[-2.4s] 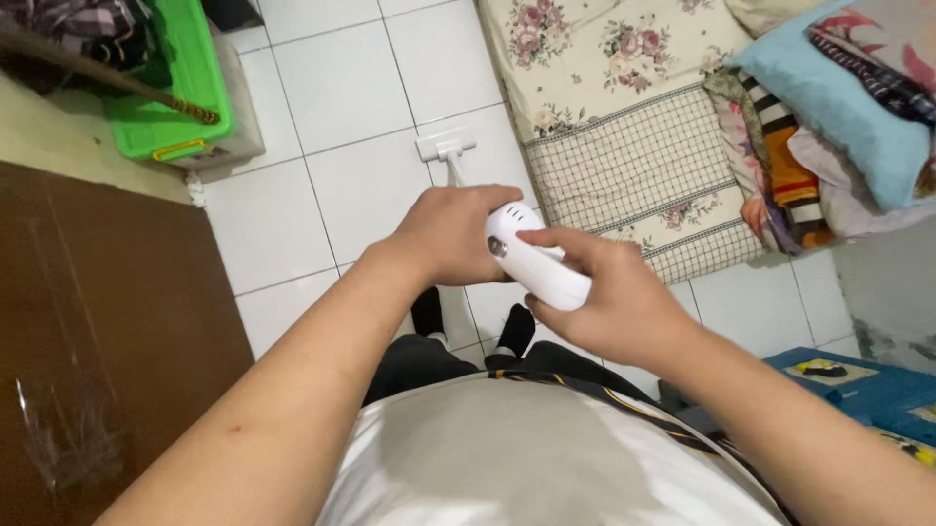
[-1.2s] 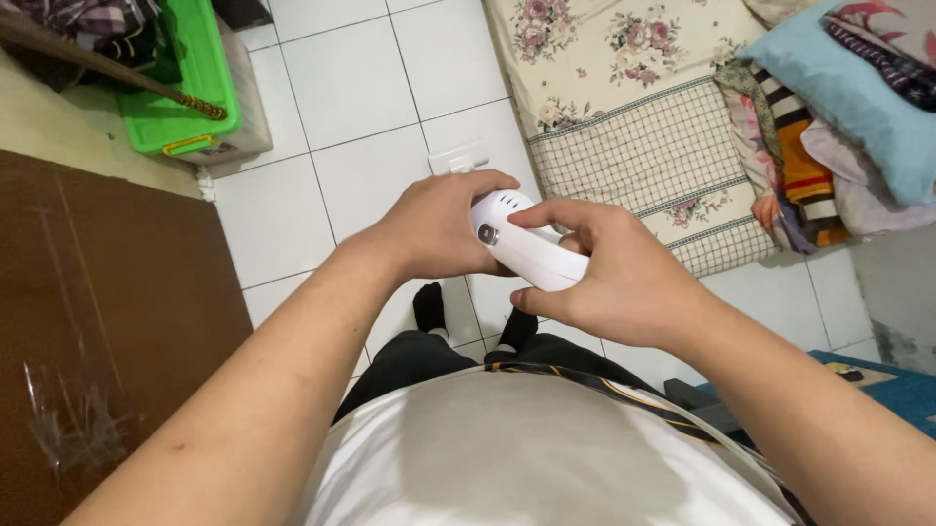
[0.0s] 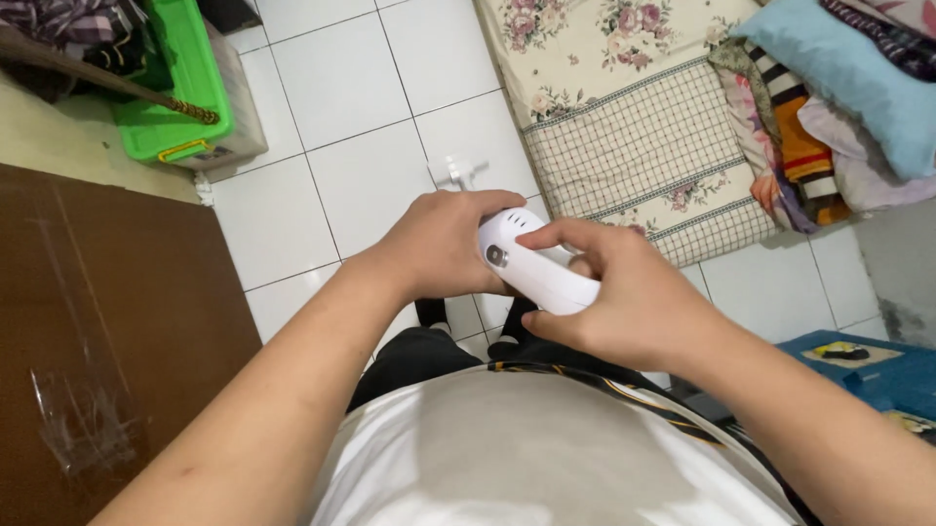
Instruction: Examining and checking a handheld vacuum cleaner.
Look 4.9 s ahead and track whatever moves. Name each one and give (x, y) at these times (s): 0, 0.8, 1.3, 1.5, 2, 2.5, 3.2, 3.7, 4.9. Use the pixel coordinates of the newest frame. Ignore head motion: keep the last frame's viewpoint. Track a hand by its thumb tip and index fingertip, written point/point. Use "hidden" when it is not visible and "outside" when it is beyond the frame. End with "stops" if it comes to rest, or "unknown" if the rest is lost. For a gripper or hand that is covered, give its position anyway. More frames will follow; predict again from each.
white stick vacuum cleaner: (518, 248) (567, 262) (585, 259) (611, 268) (641, 283) (657, 278) (692, 258) (644, 243) (466, 247)
left hand: (520, 292)/(522, 216) (560, 312)/(569, 231) (577, 299)/(585, 239) (607, 322)/(612, 250) (630, 335)/(636, 240) (659, 335)/(650, 265) (695, 308)/(670, 237) (634, 282)/(614, 231) (480, 280)/(456, 202)
right hand: (524, 323)/(522, 249) (587, 344)/(577, 268) (600, 332)/(592, 256) (626, 347)/(619, 278) (652, 370)/(647, 298) (690, 364)/(668, 299) (752, 334)/(702, 262) (709, 308)/(646, 246) (513, 312)/(471, 252)

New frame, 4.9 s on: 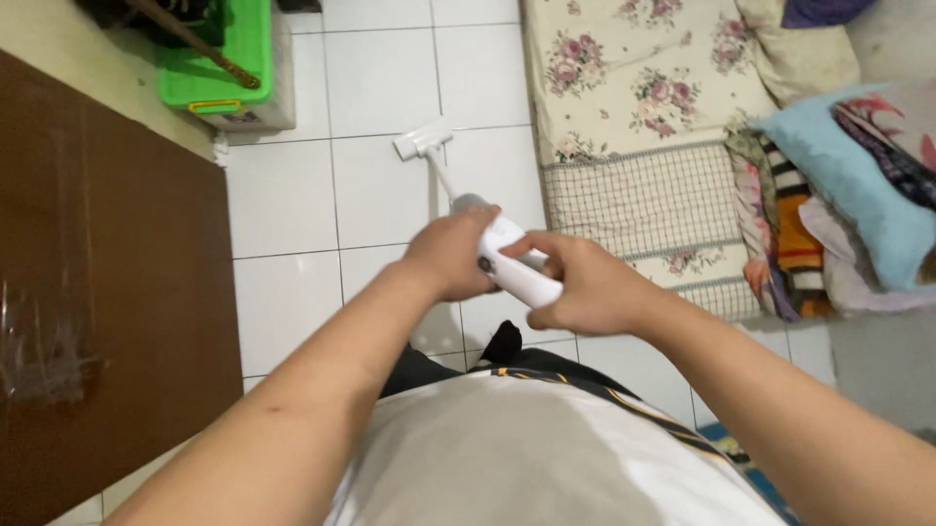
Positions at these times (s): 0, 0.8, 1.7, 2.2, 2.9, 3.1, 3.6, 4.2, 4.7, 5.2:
white stick vacuum cleaner: (500, 251) (382, 223) (346, 242) (372, 290) (440, 358) (430, 357) (447, 374) (411, 361) (295, 354) (181, 324)
left hand: (502, 288)/(495, 209) (392, 274)/(391, 215) (352, 269)/(363, 200) (377, 335)/(385, 277) (436, 399)/(452, 309) (431, 381)/(439, 306) (439, 397)/(444, 319) (401, 376)/(409, 316) (300, 399)/(313, 308) (168, 379)/(209, 306)
right hand: (539, 321)/(507, 256) (364, 293)/(379, 224) (329, 315)/(344, 248) (328, 377)/(366, 286) (418, 453)/(435, 364) (417, 451)/(425, 361) (449, 470)/(442, 386) (415, 453)/(408, 375) (264, 446)/(285, 356) (115, 419)/(174, 320)

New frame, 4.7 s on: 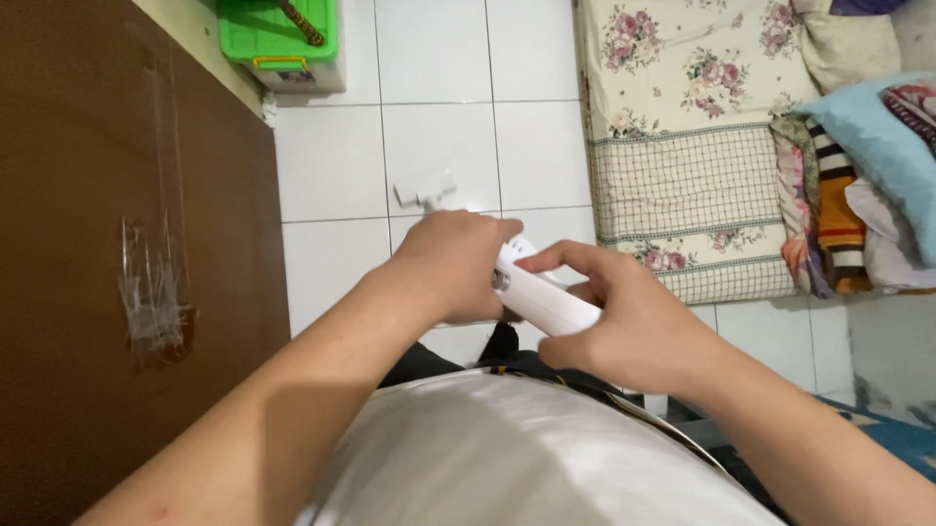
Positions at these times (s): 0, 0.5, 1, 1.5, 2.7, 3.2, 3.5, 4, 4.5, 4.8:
white stick vacuum cleaner: (524, 278) (431, 243) (357, 204) (319, 174) (358, 104) (386, 90) (399, 71) (389, 70) (344, 105) (308, 137)
left hand: (514, 324)/(513, 240) (407, 298)/(424, 234) (370, 240)/(363, 196) (327, 208)/(327, 162) (365, 143)/(363, 73) (397, 128)/(388, 61) (402, 111)/(402, 32) (386, 98)/(385, 51) (343, 124)/(352, 87) (317, 164)/(320, 116)
right hand: (541, 352)/(521, 277) (421, 319)/(428, 237) (347, 274)/(374, 207) (304, 243)/(335, 177) (362, 158)/(363, 104) (399, 134)/(390, 84) (406, 106)/(404, 62) (363, 96)/(375, 56) (326, 154)/(339, 99) (293, 188)/(305, 133)

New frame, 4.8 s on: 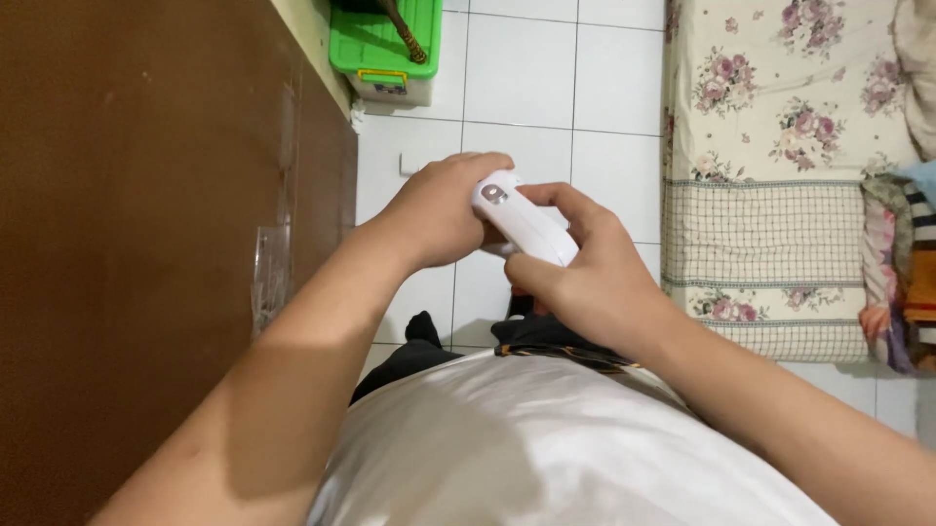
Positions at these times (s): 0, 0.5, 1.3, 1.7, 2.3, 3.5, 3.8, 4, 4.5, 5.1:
white stick vacuum cleaner: (510, 207) (474, 272) (515, 278) (535, 256) (552, 214) (498, 196) (481, 183) (459, 174) (437, 164) (445, 188)
left hand: (503, 228)/(512, 182) (465, 302)/(471, 234) (509, 302)/(503, 258) (521, 286)/(519, 248) (546, 242)/(550, 179) (492, 218)/(495, 165) (456, 208)/(471, 176) (453, 207)/(452, 169) (421, 190)/(426, 166) (427, 214)/(435, 183)
right hand: (516, 267)/(511, 205) (468, 337)/(476, 270) (521, 352)/(513, 282) (537, 324)/(535, 256) (566, 270)/(556, 211) (503, 253)/(500, 193) (485, 238)/(479, 178) (457, 229)/(457, 172) (434, 214)/(435, 159) (443, 243)/(444, 190)

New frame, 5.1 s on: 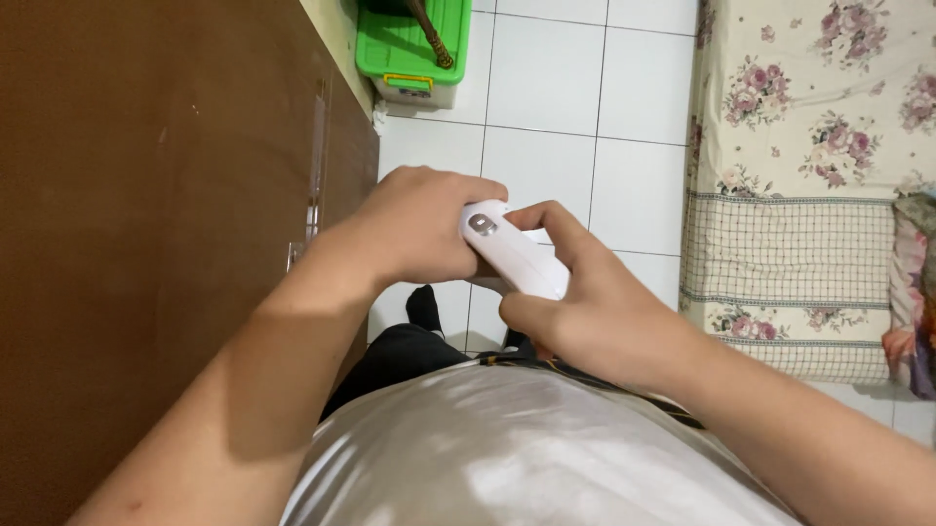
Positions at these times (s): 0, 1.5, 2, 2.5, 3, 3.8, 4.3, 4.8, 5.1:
white stick vacuum cleaner: (503, 240) (567, 288) (592, 334) (545, 415) (526, 476) (521, 502) (579, 522) (643, 517) outside
left hand: (480, 260)/(489, 229) (565, 316)/(554, 275) (586, 363)/(567, 319) (539, 439)/(535, 357) (521, 500)/(515, 435) outside/(513, 436) outside/(553, 467) outside/(603, 460) outside/(641, 479)
right hand: (507, 306)/(503, 242) (588, 357)/(571, 285) (587, 393)/(589, 333) (541, 479)/(549, 410) outside/(527, 478) outside/(538, 518) outside outside outside

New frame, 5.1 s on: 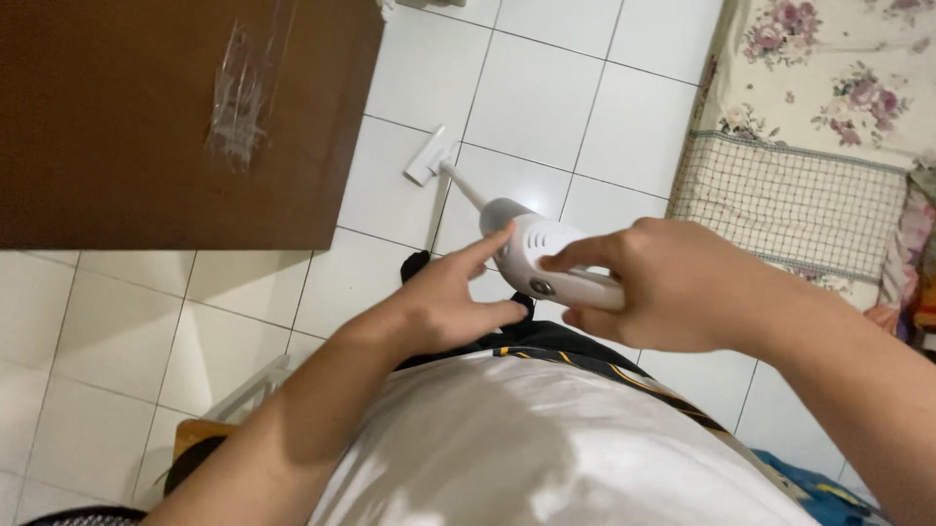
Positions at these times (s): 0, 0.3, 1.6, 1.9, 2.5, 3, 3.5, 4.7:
white stick vacuum cleaner: (526, 248) (510, 245) (515, 270) (504, 273) (525, 283) (540, 259) (515, 249) (473, 262)
left hand: (517, 315)/(504, 220) (520, 312)/(491, 235) (496, 266)/(474, 239) (502, 271)/(479, 246) (522, 315)/(503, 257) (516, 320)/(517, 226) (495, 298)/(502, 211) (431, 305)/(489, 222)
right hand: (563, 315)/(541, 265) (558, 310)/(528, 268) (573, 336)/(535, 283) (560, 336)/(521, 288) (590, 346)/(553, 292) (599, 327)/(567, 273) (545, 320)/(537, 267) (456, 338)/(487, 286)

